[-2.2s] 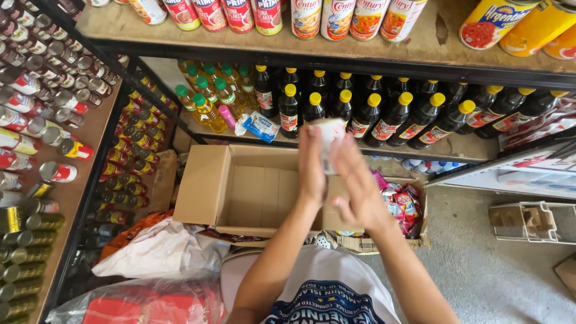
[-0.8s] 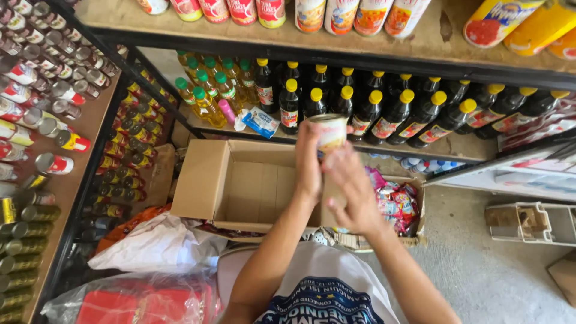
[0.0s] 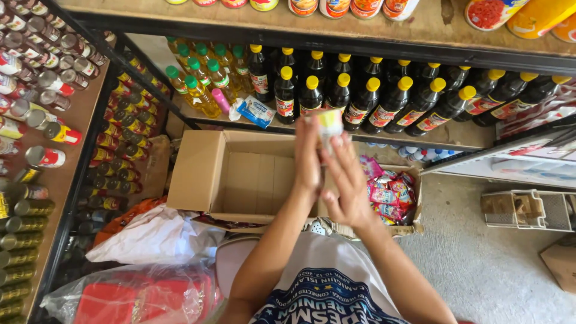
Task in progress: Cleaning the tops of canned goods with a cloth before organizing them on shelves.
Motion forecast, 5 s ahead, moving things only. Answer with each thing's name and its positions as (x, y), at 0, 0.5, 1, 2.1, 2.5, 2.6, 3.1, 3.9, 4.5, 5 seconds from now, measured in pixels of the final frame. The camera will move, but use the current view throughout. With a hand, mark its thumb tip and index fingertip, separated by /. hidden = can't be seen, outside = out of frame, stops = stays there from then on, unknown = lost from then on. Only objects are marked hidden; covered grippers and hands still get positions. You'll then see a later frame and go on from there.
Century tuna can: (329, 131) (328, 136) (325, 129) (336, 139) (327, 134) (343, 145) (395, 167) (567, 301) (543, 308) (539, 313)
small white cloth: hidden hidden hidden (345, 136) (325, 157) (348, 135) (421, 200) outside outside outside
left hand: (322, 116)/(330, 114) (324, 120)/(327, 115) (322, 121)/(322, 111) (323, 131)/(333, 125) (319, 126)/(331, 130) (330, 132)/(348, 135) (393, 147)/(406, 148) outside/(575, 293) (568, 295)/(559, 305) (566, 306)/(546, 310)
right hand: (328, 196)/(324, 151) (330, 199)/(326, 152) (327, 200)/(323, 154) (329, 195)/(325, 151) (322, 203)/(318, 162) (330, 194)/(328, 147) (387, 201)/(400, 159) (485, 312)/(531, 300) (492, 321)/(544, 310) outside/(558, 319)

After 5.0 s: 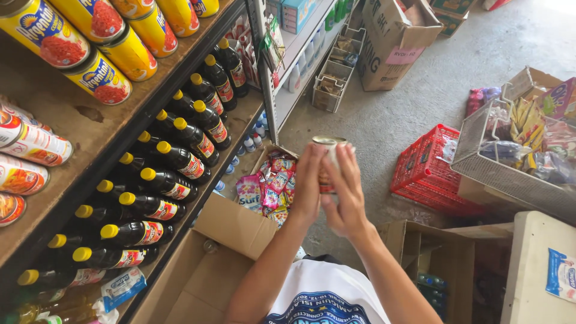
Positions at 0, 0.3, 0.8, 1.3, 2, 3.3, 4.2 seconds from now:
Century tuna can: (328, 162) (317, 152) (321, 151) (308, 155) (323, 156) (362, 161) (348, 162)
small white cloth: (338, 156) (329, 167) (330, 172) (331, 162) (341, 185) (384, 176) (363, 182)
left hand: (321, 148)/(329, 154) (313, 135)/(311, 137) (313, 140)/(316, 139) (311, 140)/(309, 134) (349, 157)/(323, 138) (356, 145)/(382, 157) (341, 143)/(365, 157)
right hand: (324, 199)/(323, 161) (314, 212)/(315, 174) (317, 214)/(319, 177) (320, 205)/(332, 164) (343, 179)/(346, 165) (388, 180)/(381, 180) (365, 186)/(358, 184)

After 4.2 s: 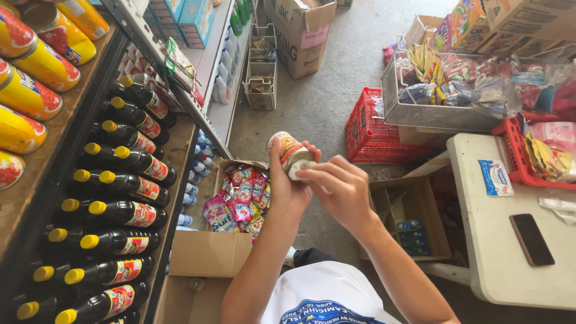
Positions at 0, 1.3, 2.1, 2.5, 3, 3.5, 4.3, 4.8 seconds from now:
Century tuna can: (291, 155) (114, 301) outside outside outside outside outside outside
small white cloth: (301, 169) (113, 308) outside outside outside outside outside outside
left hand: (277, 140)/(304, 145) (85, 315)/(114, 277) outside/(87, 311) outside outside (106, 320)/outside outside (109, 317)/outside
right hand: (306, 172)/(298, 173) (128, 300)/(117, 310) outside outside outside outside outside outside

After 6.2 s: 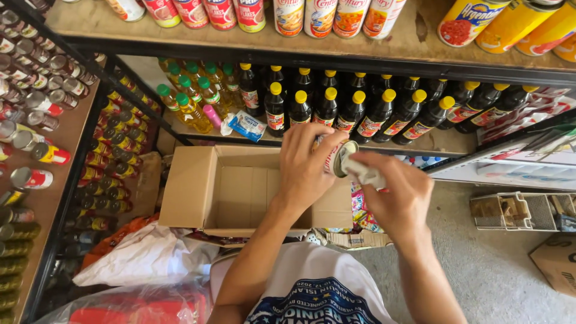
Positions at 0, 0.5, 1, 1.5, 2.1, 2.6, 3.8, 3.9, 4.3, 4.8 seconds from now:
Century tuna can: (340, 158) (332, 159) (332, 157) (334, 160) (340, 157) (335, 159) (315, 138) (305, 135) (315, 138) (314, 138)
small white cloth: (362, 171) (357, 171) (357, 176) (362, 178) (350, 179) (358, 166) (338, 147) (324, 156) (331, 148) (325, 160)
left hand: (333, 155)/(348, 135) (339, 157)/(342, 137) (342, 156)/(340, 135) (346, 158)/(342, 140) (349, 163)/(347, 140) (342, 158)/(342, 139) (317, 129)/(324, 123) (302, 122)/(294, 118) (302, 121)/(317, 118) (306, 121)/(322, 125)
right hand: (359, 167)/(356, 159) (353, 165)/(354, 158) (354, 169)/(352, 169) (356, 172)/(351, 168) (347, 173)/(338, 174) (351, 163)/(345, 162) (340, 170)/(328, 167) (328, 182)/(317, 173) (317, 197)/(321, 168) (320, 198)/(320, 173)

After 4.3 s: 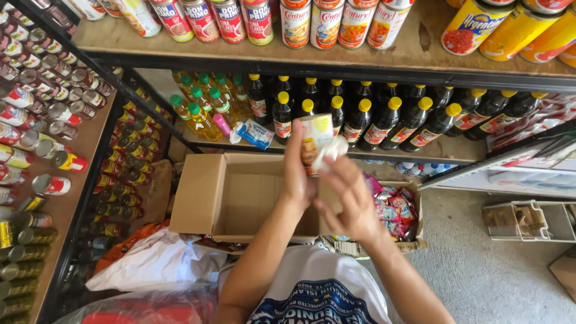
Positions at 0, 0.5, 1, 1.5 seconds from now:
Century tuna can: (316, 144) (315, 144) (316, 143) (333, 41)
small white cloth: (331, 153) (325, 165) (348, 166) (416, 57)
left hand: (303, 128)/(318, 125) (307, 128)/(323, 132) (315, 130)/(323, 118) (353, 60)/(326, 9)
right hand: (318, 201)/(321, 172) (321, 202)/(321, 177) (350, 174)/(346, 164) (405, 47)/(405, 44)

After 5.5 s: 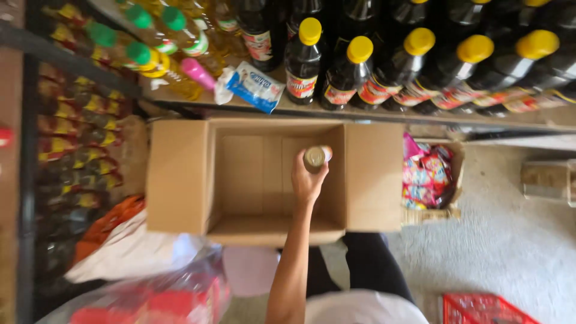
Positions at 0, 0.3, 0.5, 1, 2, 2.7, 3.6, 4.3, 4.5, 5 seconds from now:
Century tuna can: (317, 157) (316, 206) outside outside hidden hidden hidden hidden hidden hidden
small white cloth: hidden outside (428, 307) outside outside outside outside outside outside outside
left hand: (325, 164)/(305, 151) (298, 182)/(305, 155) (294, 248)/(321, 203) (308, 265)/(328, 248) outside outside outside outside outside outside/(303, 318)

